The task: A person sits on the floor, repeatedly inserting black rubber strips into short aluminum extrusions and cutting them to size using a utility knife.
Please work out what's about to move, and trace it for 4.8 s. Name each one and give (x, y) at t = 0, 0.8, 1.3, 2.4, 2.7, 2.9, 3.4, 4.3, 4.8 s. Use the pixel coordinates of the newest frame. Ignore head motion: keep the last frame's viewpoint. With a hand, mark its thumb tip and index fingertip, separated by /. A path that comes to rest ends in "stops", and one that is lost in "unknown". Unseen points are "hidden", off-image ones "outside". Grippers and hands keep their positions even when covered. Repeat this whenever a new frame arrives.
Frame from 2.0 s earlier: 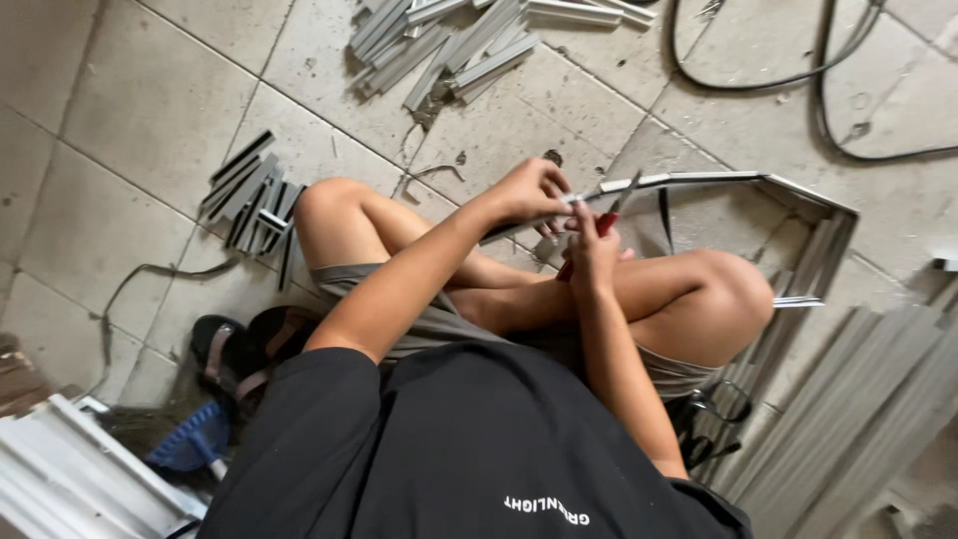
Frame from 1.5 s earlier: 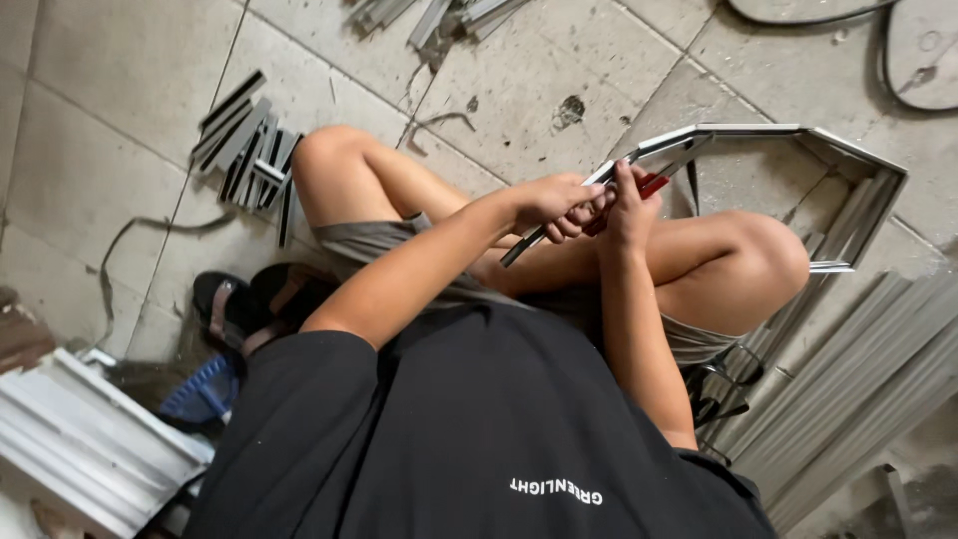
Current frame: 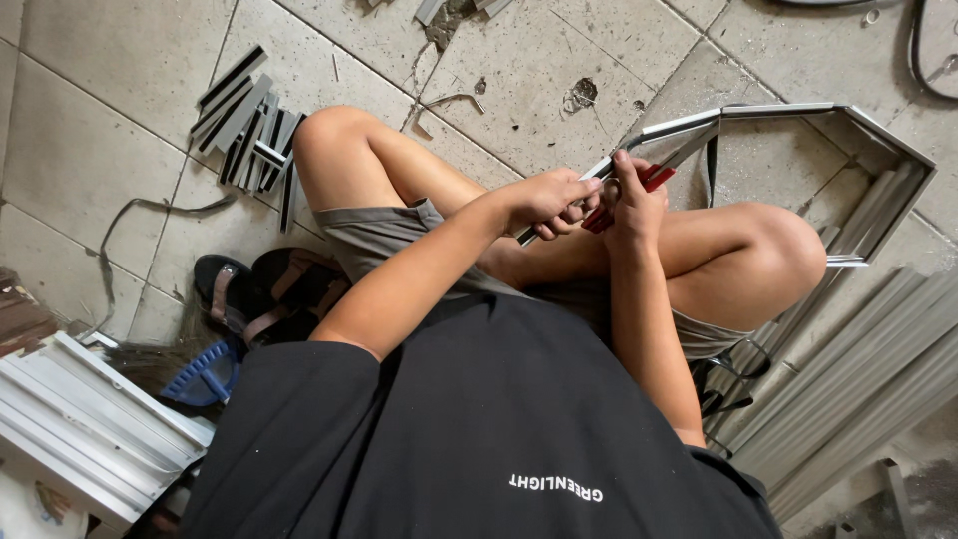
red utility knife: (651, 180) (650, 177) (642, 178) (594, 187) (595, 187) (593, 171) (594, 193) (650, 183) (647, 191)
long black rubber strip: (711, 165) (711, 156) (703, 161) (705, 167) (712, 163) (710, 161) (711, 161) (711, 161) (655, 151)
short aluminum extrusion: (572, 196) (561, 199) (551, 201) (554, 169) (584, 214) (543, 187) (370, 117) hidden hidden
short aluminum extrusion: (678, 124) (677, 127) (671, 128) (687, 136) (683, 135) (673, 138) (652, 125) (648, 124) (637, 154)
short aluminum extrusion: (777, 109) (773, 110) (764, 117) (773, 131) (773, 114) (777, 113) (775, 111) (775, 111) (721, 131)
short aluminum extrusion: (889, 136) (886, 135) (875, 137) (879, 146) (888, 134) (887, 142) (884, 136) (884, 136) (851, 140)
short aluminum extrusion: (901, 214) (900, 214) (894, 211) (905, 212) (908, 206) (899, 221) (897, 216) (897, 216) (866, 204)
left hand: (597, 182)/(595, 205) (590, 179)/(587, 203) (579, 177)/(577, 202) (572, 159)/(568, 177) (597, 204)/(575, 228) (549, 177)/(536, 200) (425, 113)/(427, 101) (649, 133)/(654, 103) (598, 156)/(589, 155)
right hand: (620, 153)/(617, 164) (608, 155)/(607, 174) (598, 162)/(599, 174) (594, 171)/(574, 208) (584, 169)/(582, 193) (607, 151)/(575, 185) (624, 177)/(583, 198) (693, 178)/(632, 163) (667, 157)/(656, 152)

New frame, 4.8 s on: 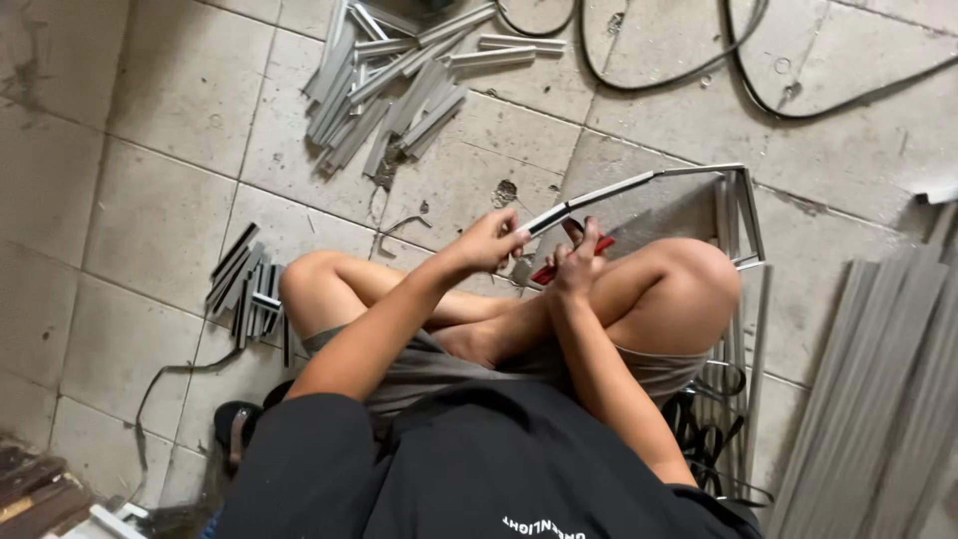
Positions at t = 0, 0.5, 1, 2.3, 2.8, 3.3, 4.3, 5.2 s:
red utility knife: (587, 252) (555, 246) (589, 240) (589, 244) (589, 241) (593, 242) (613, 241) (615, 237)
long black rubber strip: (569, 219) (531, 230) (536, 206) (528, 211) (530, 210) (528, 212) (540, 204) (541, 204)
short aluminum extrusion: (534, 225) (494, 230) (516, 271) (501, 274) (510, 281) (514, 272) (533, 277) (526, 297)
short aluminum extrusion: (611, 190) (568, 184) (586, 199) (578, 208) (578, 214) (577, 207) (603, 203) (602, 201)
short aluminum extrusion: (699, 171) (639, 180) (649, 165) (631, 171) (637, 165) (630, 167) (658, 164) hidden
short aluminum extrusion: (753, 214) (707, 218) (705, 202) (687, 201) (696, 196) (692, 195) (707, 191) hidden
left hand: (528, 234)/(521, 235) (503, 220)/(499, 226) (516, 282)/(523, 290) (534, 255)/(538, 274) (538, 263)/(541, 284) (543, 263)/(552, 275) (552, 272)/(561, 285) (545, 299)/(548, 313)
right hand: (590, 220)/(584, 219) (532, 239)/(532, 221) (564, 219)/(553, 216) (552, 237)/(566, 252) (557, 251)/(569, 254) (558, 236)/(570, 245) (578, 229)/(585, 238) (582, 224)/(595, 236)

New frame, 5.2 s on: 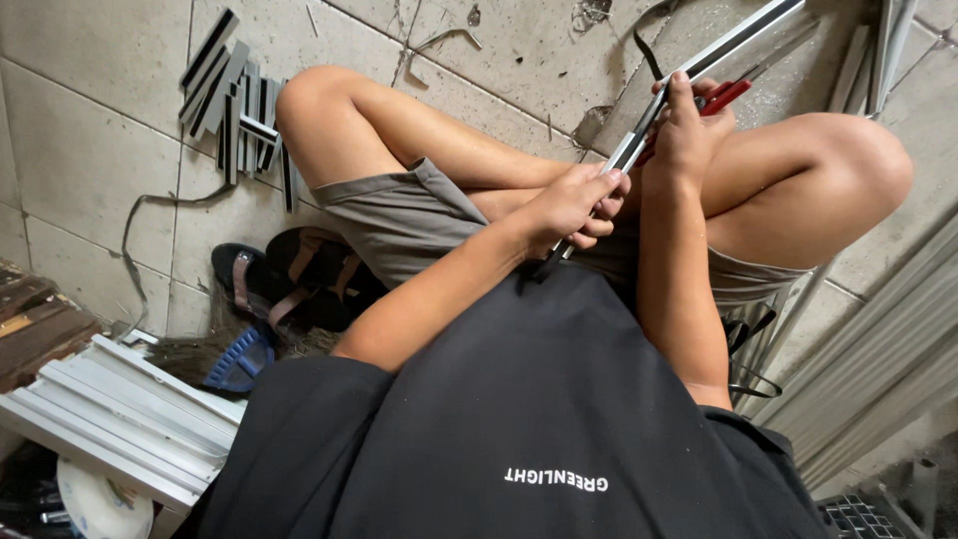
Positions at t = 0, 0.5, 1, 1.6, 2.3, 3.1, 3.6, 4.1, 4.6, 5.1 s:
red utility knife: (724, 96) (731, 95) (733, 93) (730, 92) (684, 117) (676, 104) (666, 94) (635, 141) (628, 164) (619, 175)
long black rubber strip: (642, 30) (649, 49) (651, 55) (654, 58) (662, 72) (658, 67) (654, 58) (660, 72) (664, 45) (666, 46)
short aluminum extrusion: (611, 168) (603, 196) (603, 200) (602, 201) (597, 158) (603, 143) (594, 135) (544, 136) (559, 141) (562, 160)
short aluminum extrusion: (737, 36) (726, 47) (719, 50) (709, 52) (667, 27) (644, 32) (651, 16) (655, 27) (660, 60) (663, 66)
short aluminum extrusion: hidden hidden hidden hidden hidden hidden hidden outside (745, 10) (745, 14)
left hand: (620, 171)/(620, 190) (614, 191)/(612, 211) (612, 198)/(611, 217) (611, 199)/(612, 219) (610, 142)/(618, 166) (618, 129)/(610, 153) (607, 124)/(595, 148) (557, 120)/(552, 156) (589, 131)/(567, 175) (598, 149)/(570, 191)
right hand: (684, 72)/(695, 91) (692, 71)/(704, 89) (691, 69)/(698, 85) (691, 66)/(698, 80) (636, 97)/(642, 111) (642, 78)/(631, 86) (629, 68)/(617, 79) (582, 120)/(582, 120) (623, 174)/(602, 177) (620, 199)/(601, 174)

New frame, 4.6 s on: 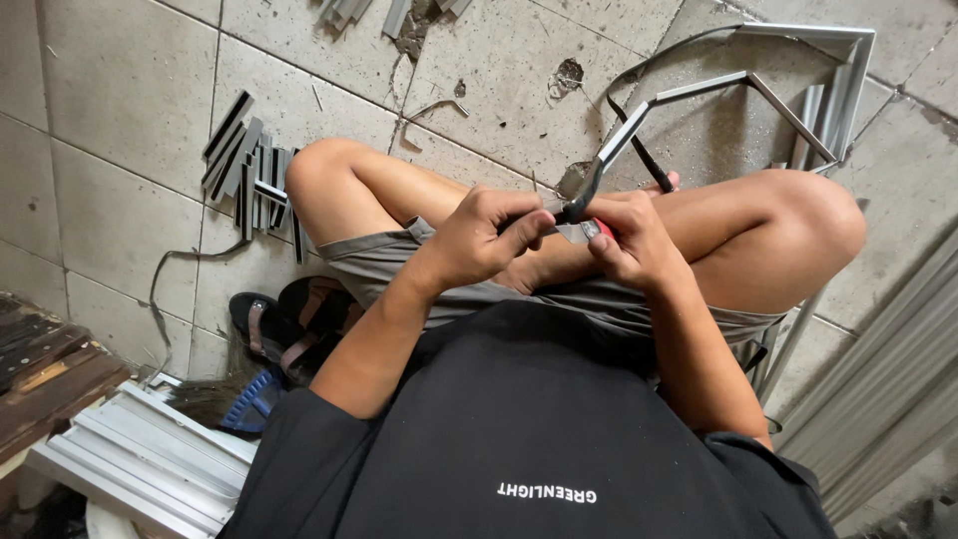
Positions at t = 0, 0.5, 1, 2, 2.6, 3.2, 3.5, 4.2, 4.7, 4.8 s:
red utility knife: (596, 231) (593, 236) (581, 181) (699, 132) (700, 139) (747, 139) (700, 151) (695, 155) (639, 186) (617, 196)
long black rubber strip: (624, 123) (626, 124) (629, 126) (647, 71) (620, 106) (617, 111) (615, 107) (620, 103) (621, 108) (627, 114)
short aluminum extrusion: (527, 219) (531, 234) (337, 187) hidden hidden hidden hidden hidden hidden hidden
short aluminum extrusion: (621, 136) (624, 142) (559, 86) (596, 106) (592, 202) (586, 217) (580, 203) (582, 199) (558, 180) (556, 186)
short aluminum extrusion: (699, 87) (700, 90) (689, 71) (682, 87) (667, 97) (729, 92) (668, 79) (673, 62) (651, 82) (645, 94)
short aluminum extrusion: (790, 118) (792, 118) (794, 118) (796, 119) (731, 86) (778, 87) (735, 83) (740, 74) (726, 84) (715, 91)
left hand: (552, 211)/(536, 246) (561, 226)/(541, 259) (375, 163)/(368, 164) (618, 112)/(609, 97) (635, 147)/(628, 183) (634, 185)/(615, 215) (630, 163)/(616, 196) (625, 159)/(615, 197) (576, 157)/(583, 185) (573, 161)/(578, 192)
right hand: (588, 243)/(576, 239) (592, 261)/(579, 232) (569, 183)/(587, 194) (653, 117)/(648, 124) (652, 118)/(655, 127) (729, 95)/(719, 116) (654, 135)/(641, 135) (652, 130)/(648, 140) (609, 168)/(630, 202) (626, 189)/(577, 202)

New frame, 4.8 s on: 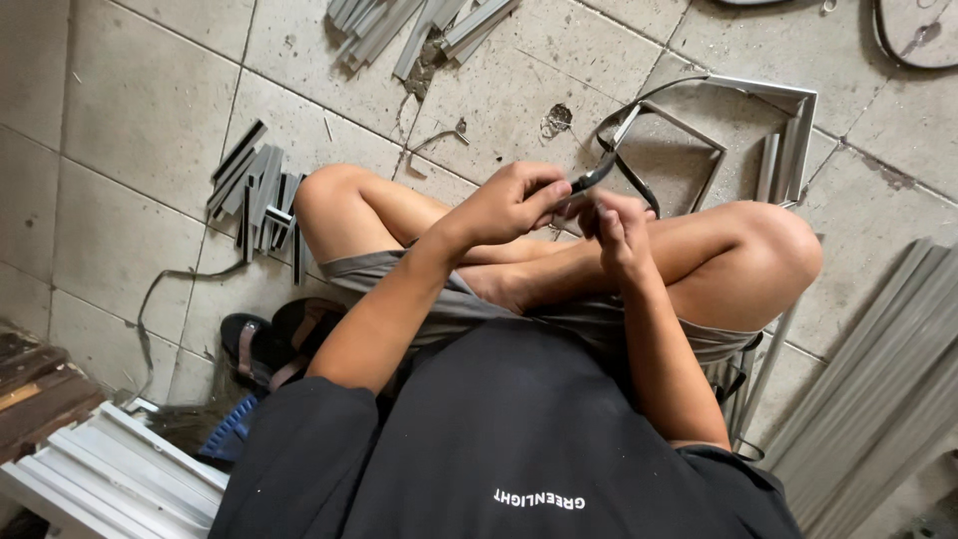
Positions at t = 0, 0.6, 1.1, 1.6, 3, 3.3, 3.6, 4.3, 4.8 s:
red utility knife: (602, 216) (581, 215) (588, 196) (584, 256) (735, 132) outside (584, 89) (604, 194) (609, 179)
long black rubber strip: (609, 144) (612, 155) (613, 148) (609, 142) (635, 187) (616, 173) (638, 117) (621, 124) (634, 148)
short aluminum extrusion: (551, 195) (533, 224) (252, 141) hidden hidden hidden hidden hidden hidden
short aluminum extrusion: (624, 127) (596, 141) (594, 142) (555, 147) (664, 118) (588, 156) (513, 192) (508, 270) (516, 251)
short aluminum extrusion: (683, 126) (657, 131) (649, 122) (651, 128) (740, 96) (653, 89) (560, 82) (576, 162) (580, 169)
left hand: (563, 182)/(567, 209) (552, 224)/(540, 252) (269, 154)/(264, 151) (561, 124)/(547, 104) (667, 138)/(648, 146) outside (522, 157)/(525, 190) (535, 221)/(539, 244) (533, 220)/(525, 236)
right hand: (609, 207)/(566, 221) (574, 202)/(585, 232) (569, 174)/(566, 210) (555, 286)/(546, 271) (705, 77)/(714, 108) outside (525, 81)/(553, 122) (562, 180)/(566, 192) (560, 185)/(572, 192)

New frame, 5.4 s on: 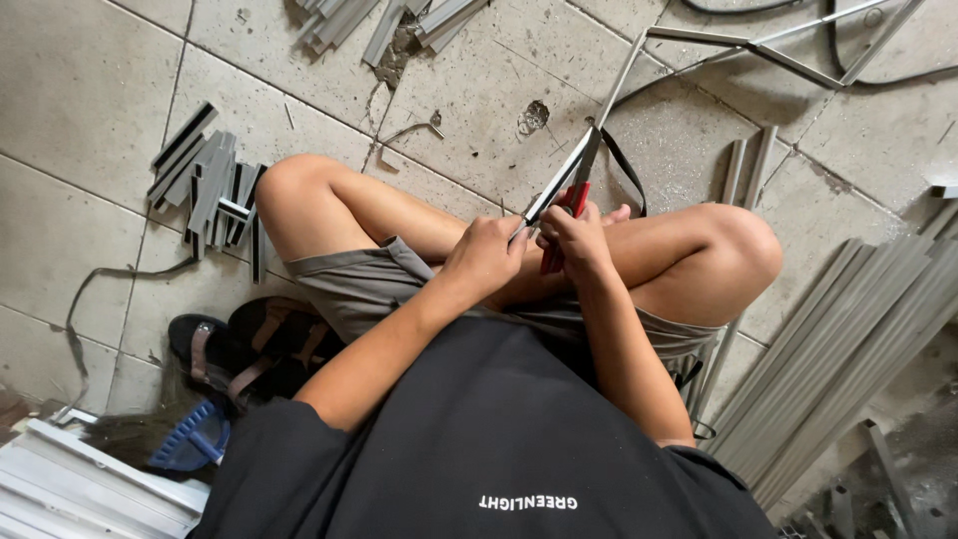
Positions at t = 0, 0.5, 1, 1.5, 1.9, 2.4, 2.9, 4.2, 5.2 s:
red utility knife: (576, 199) (573, 202) (588, 196) (614, 160) (626, 95) (577, 139) (584, 132) (580, 143) (584, 145)
long black rubber strip: (614, 145) (608, 138) (617, 144) (606, 129) (649, 97) (602, 132) (608, 139) stops
short aluminum extrusion: (506, 247) (509, 241) (510, 243) (532, 229) (526, 176) (508, 192) (520, 187) stops
short aluminum extrusion: (563, 172) (558, 168) (572, 150) (587, 117) (589, 56) (544, 58) (546, 62) stops
left hand: (528, 229)/(515, 242) (531, 222)/(519, 238) (533, 211)/(537, 228) (557, 185)/(558, 202) (547, 154)/(542, 175) (533, 154)/(533, 172) (537, 160)/(541, 179) (540, 161)/(541, 188) (540, 158)/(530, 192)
right hand: (540, 213)/(547, 206) (535, 213)/(543, 199) (545, 190)/(560, 176) (566, 152)/(576, 156) (581, 83)/(585, 89) (530, 132)/(535, 140) (542, 116)/(543, 124) (548, 117)/(540, 129) (560, 118)/(552, 127)

